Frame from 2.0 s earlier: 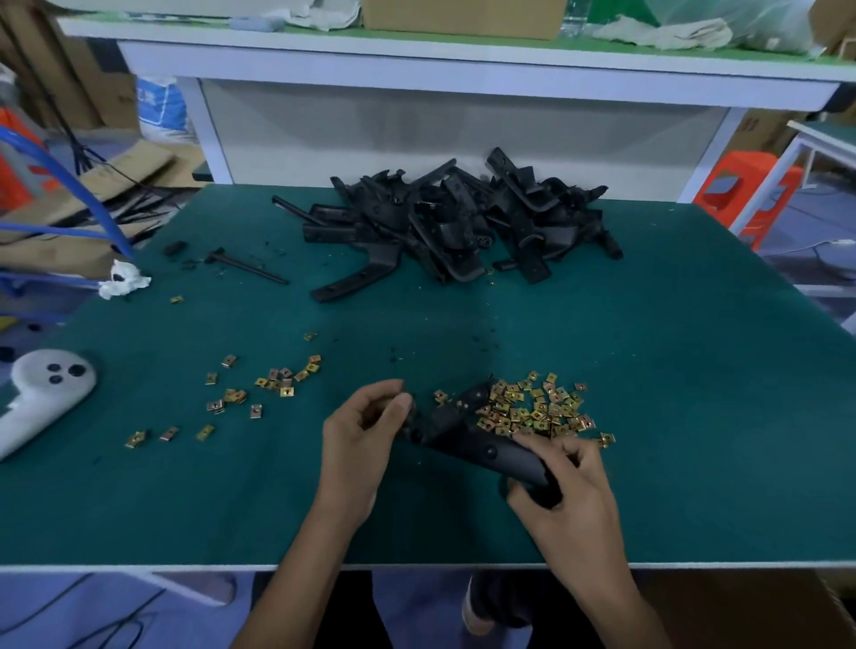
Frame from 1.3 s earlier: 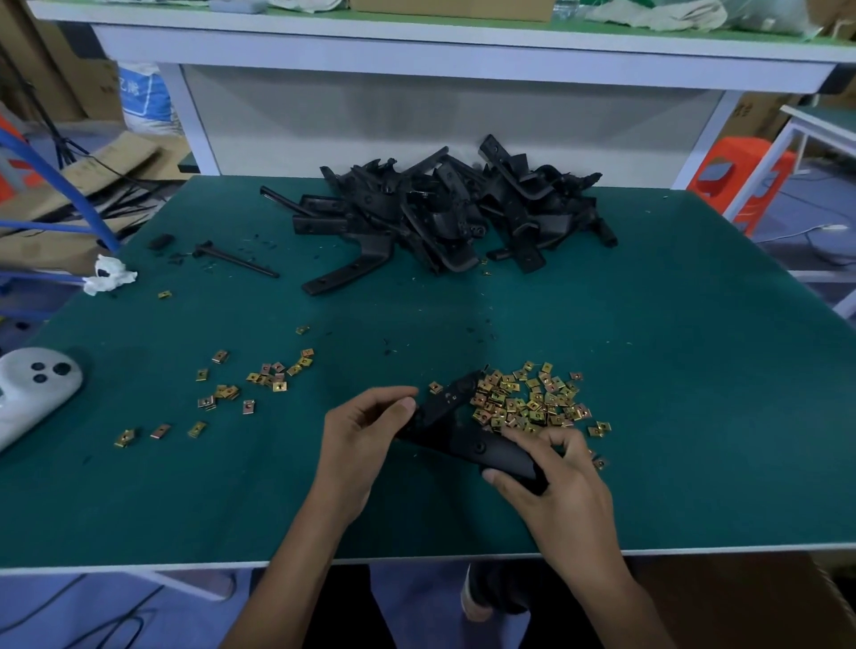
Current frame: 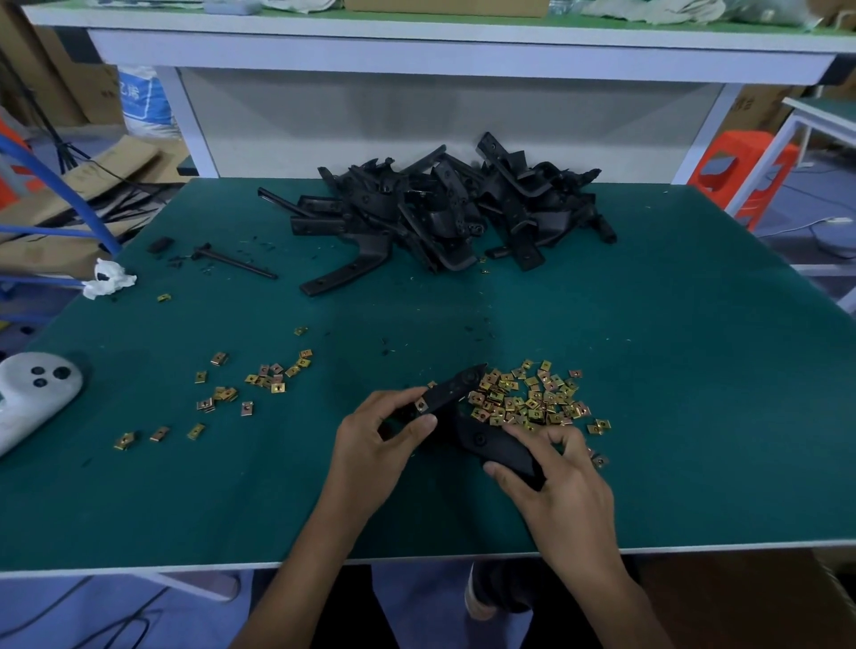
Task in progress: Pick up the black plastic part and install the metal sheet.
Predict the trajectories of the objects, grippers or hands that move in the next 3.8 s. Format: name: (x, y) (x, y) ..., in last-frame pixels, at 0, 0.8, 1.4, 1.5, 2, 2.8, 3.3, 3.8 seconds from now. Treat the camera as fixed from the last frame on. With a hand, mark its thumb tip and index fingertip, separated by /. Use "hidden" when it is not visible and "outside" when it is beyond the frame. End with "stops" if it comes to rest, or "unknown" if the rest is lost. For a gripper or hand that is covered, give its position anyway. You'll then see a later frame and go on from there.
black angled plastic part: (475, 428) (499, 404) (497, 407) (498, 408) (464, 439) (447, 460) (455, 464) (456, 460)
small brass metal clip: (421, 404) (467, 360) (468, 359) (467, 360) (413, 407) (392, 437) (393, 432) (394, 427)
small brass metal clip: hidden (427, 410) (415, 413) (411, 408) (392, 386) (406, 396) (416, 402) (426, 405)
left hand: (431, 415)/(429, 389) (413, 393)/(418, 397) (411, 393)/(417, 393) (407, 390)/(413, 392) (396, 384)/(397, 372) (413, 397)/(417, 384) (434, 417)/(426, 388) (439, 423)/(429, 392)
right hand: (491, 472)/(506, 431) (518, 450)/(533, 414) (519, 450)/(532, 417) (518, 450)/(530, 416) (484, 478)/(497, 434) (471, 494)/(479, 451) (466, 493)/(477, 445) (470, 490)/(480, 437)

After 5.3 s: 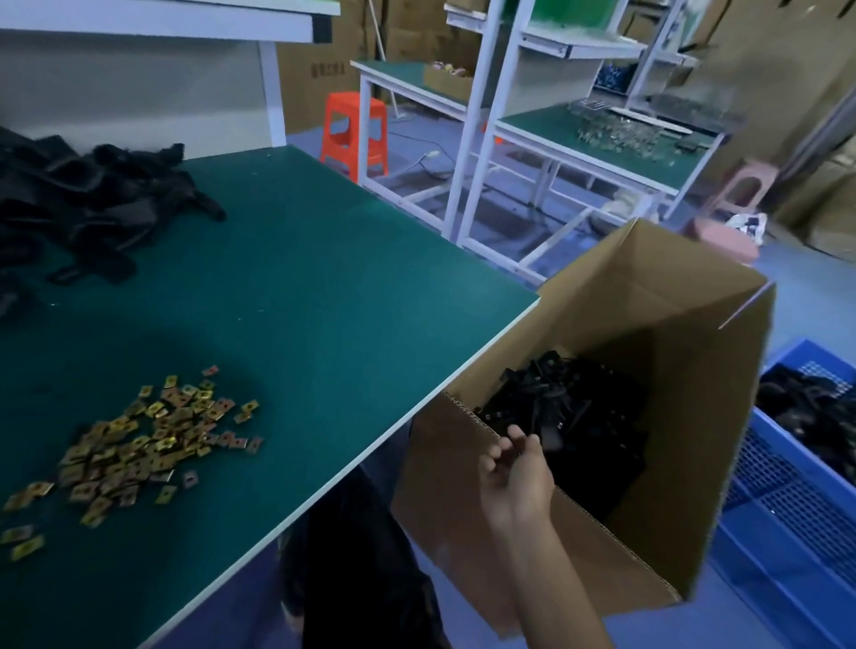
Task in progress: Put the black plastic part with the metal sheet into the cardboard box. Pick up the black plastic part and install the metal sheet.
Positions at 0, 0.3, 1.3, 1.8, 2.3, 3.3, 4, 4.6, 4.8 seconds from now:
black angled plastic part: hidden hidden hidden hidden hidden hidden (177, 416) (99, 443) (86, 460)
black angled plastic part: hidden hidden (31, 267) (40, 266) (132, 336) stops
bunch of black plastic parts: (60, 207) (60, 207) (60, 207) (60, 207) hidden hidden outside stops

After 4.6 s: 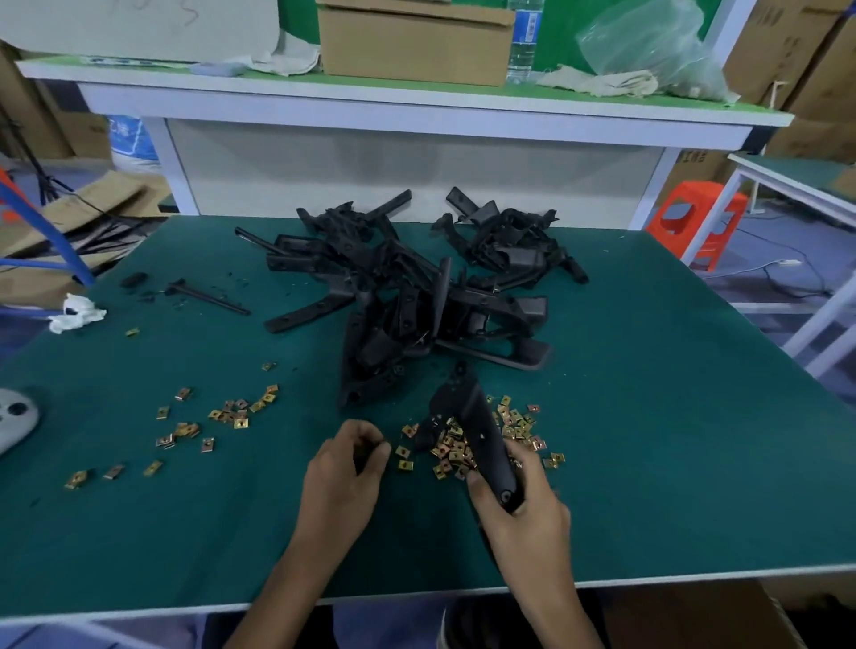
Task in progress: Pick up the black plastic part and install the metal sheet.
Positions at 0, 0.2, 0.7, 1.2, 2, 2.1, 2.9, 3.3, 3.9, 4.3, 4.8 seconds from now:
black angled plastic part: (479, 428) (462, 433) (449, 437) (448, 439) (446, 442) (445, 443) (443, 446) (444, 439) (445, 437) (491, 419) (466, 427)
small brass metal clip: hidden hidden hidden (355, 431) (384, 442) (381, 441) (385, 452) (385, 443) (386, 449) (442, 404) (414, 427)
left hand: (387, 446)/(382, 445) (373, 437)/(377, 424) (364, 435)/(369, 415) (346, 438)/(363, 427) (379, 444)/(387, 438) (377, 443)/(382, 439) (380, 454)/(386, 455) (390, 448)/(395, 444) (405, 452)/(392, 462) (392, 461)/(406, 444) (380, 446)/(392, 436)
right hand: (467, 477)/(489, 447) (461, 483)/(479, 450) (457, 489)/(470, 449) (455, 489)/(470, 451) (453, 491)/(468, 453) (454, 491)/(467, 454) (452, 493)/(466, 447) (456, 485)/(471, 446) (454, 488)/(473, 445) (486, 466)/(502, 442) (472, 478)/(484, 444)

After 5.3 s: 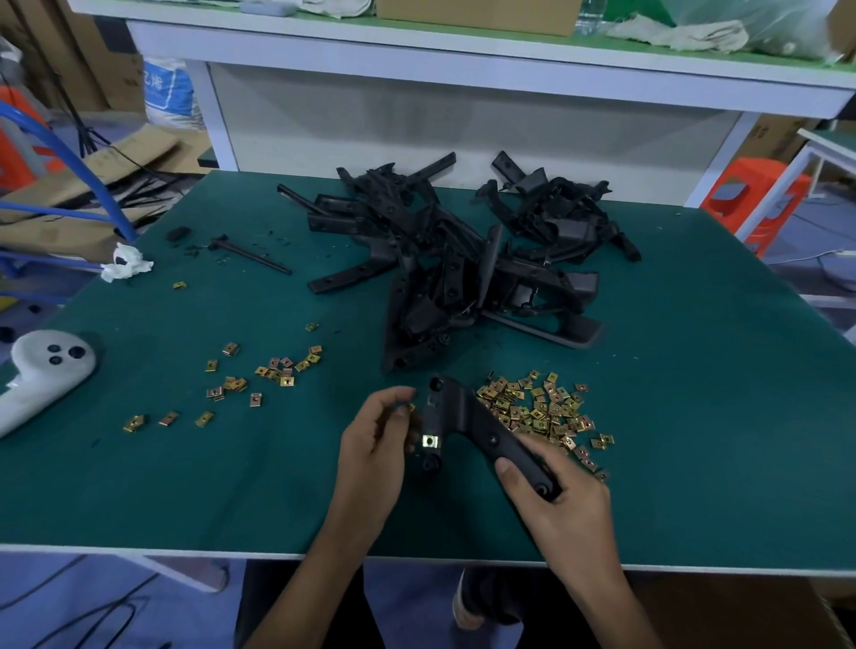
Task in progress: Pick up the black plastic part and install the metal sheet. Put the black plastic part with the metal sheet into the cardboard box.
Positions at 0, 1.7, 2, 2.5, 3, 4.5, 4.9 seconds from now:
black angled plastic part: (481, 431) (476, 448) (541, 416) hidden hidden hidden hidden
black angled plastic part: (396, 325) (396, 325) (396, 325) (396, 325) (396, 325) (524, 401) (587, 393)
small brass metal clip: (429, 440) (426, 461) (492, 393) hidden hidden hidden hidden
small brass metal clip: (411, 407) (424, 418) (512, 359) hidden hidden hidden hidden
left hand: (399, 408)/(414, 394) (423, 417)/(425, 390) (386, 411)/(397, 396) unknown
right hand: (503, 466)/(509, 438) (491, 476)/(494, 437) (569, 473)/(550, 433) unknown

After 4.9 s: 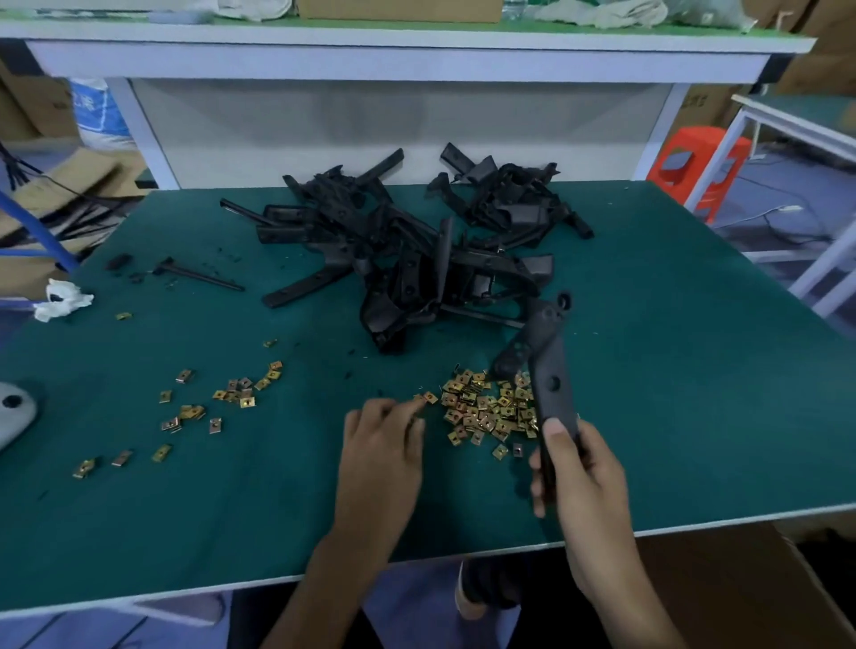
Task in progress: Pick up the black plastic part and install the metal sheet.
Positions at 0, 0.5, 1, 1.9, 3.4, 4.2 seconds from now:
black angled plastic part: (550, 375) (488, 389) (465, 407) (459, 409) (474, 401) (446, 423)
small brass metal clip: (403, 416) (400, 414) (398, 412) (394, 415) (418, 399) (390, 442)
left hand: (419, 422)/(419, 402) (386, 401)/(392, 401) (389, 414)/(398, 400) (386, 413)/(384, 398) (370, 395)/(382, 385) (364, 396)/(383, 396)
right hand: (547, 425)/(544, 452) (505, 432)/(505, 443) (484, 445)/(487, 417) (478, 451)/(481, 413) (493, 439)/(501, 410) (470, 459)/(475, 428)

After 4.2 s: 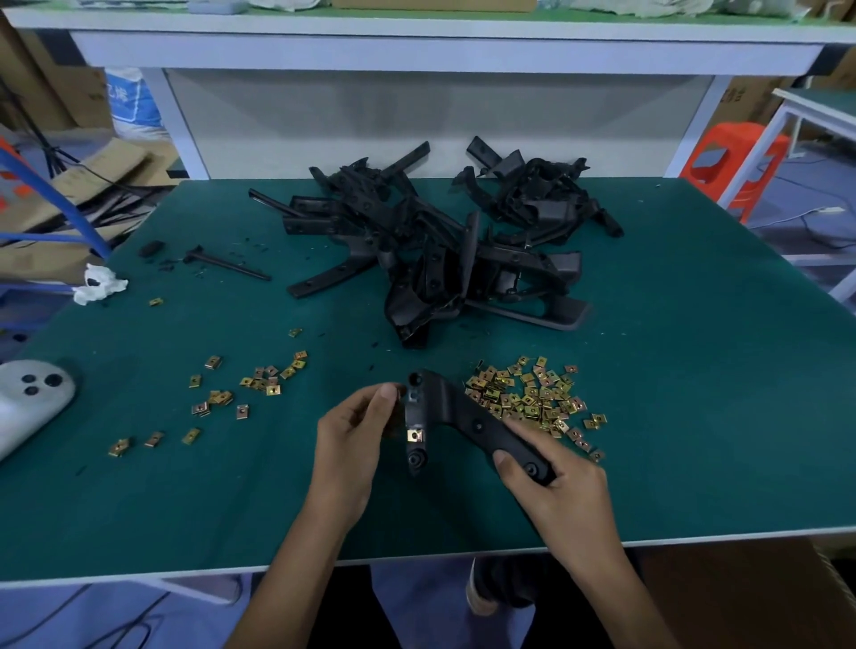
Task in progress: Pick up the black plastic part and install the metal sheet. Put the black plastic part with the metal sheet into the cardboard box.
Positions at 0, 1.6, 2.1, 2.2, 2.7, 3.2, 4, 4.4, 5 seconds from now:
black angled plastic part: (546, 317) (546, 317) (546, 317) (546, 317) (543, 309) (623, 318) (537, 395) (499, 411) (491, 414)

